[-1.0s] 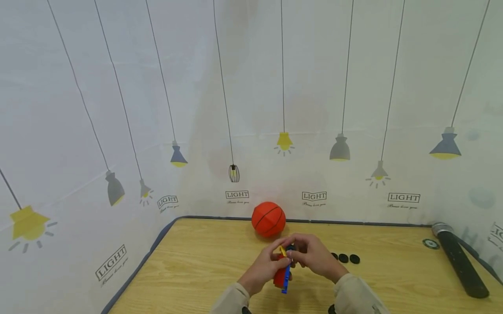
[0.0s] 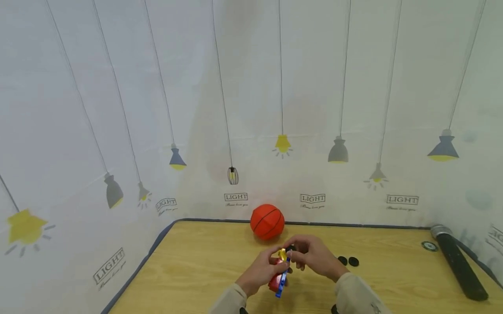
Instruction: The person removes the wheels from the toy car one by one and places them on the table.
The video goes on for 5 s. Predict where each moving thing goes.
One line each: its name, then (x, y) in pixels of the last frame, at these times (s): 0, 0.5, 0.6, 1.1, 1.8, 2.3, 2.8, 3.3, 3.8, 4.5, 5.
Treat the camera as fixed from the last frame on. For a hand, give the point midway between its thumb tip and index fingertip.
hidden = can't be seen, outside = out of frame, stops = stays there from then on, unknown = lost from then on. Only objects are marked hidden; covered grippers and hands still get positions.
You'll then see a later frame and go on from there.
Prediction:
black toy wheel: (290, 249) (315, 245) (320, 243) (344, 243) (365, 254) (366, 261) stops
left hand: (289, 250) (286, 251) (286, 252) (283, 258) (283, 263) (283, 265) (284, 266) (285, 267) (285, 266) stops
right hand: (284, 246) (308, 239) (314, 238) (337, 238) (361, 248) (363, 254) (365, 257) (364, 256) (361, 251) (316, 241) (291, 261)

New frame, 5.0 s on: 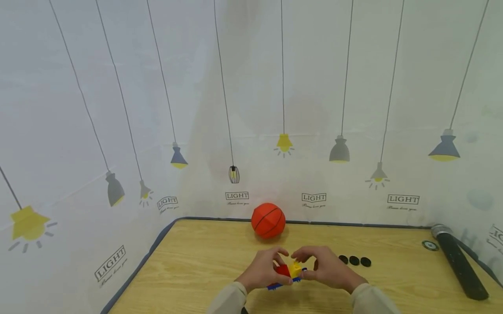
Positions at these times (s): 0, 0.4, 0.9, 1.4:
red, yellow and blue toy block car: (286, 275) (287, 270) (296, 262) (296, 267)
left hand: (289, 262) (291, 259) (283, 254) (284, 262)
right hand: (292, 260) (294, 260) (304, 254) (306, 263)

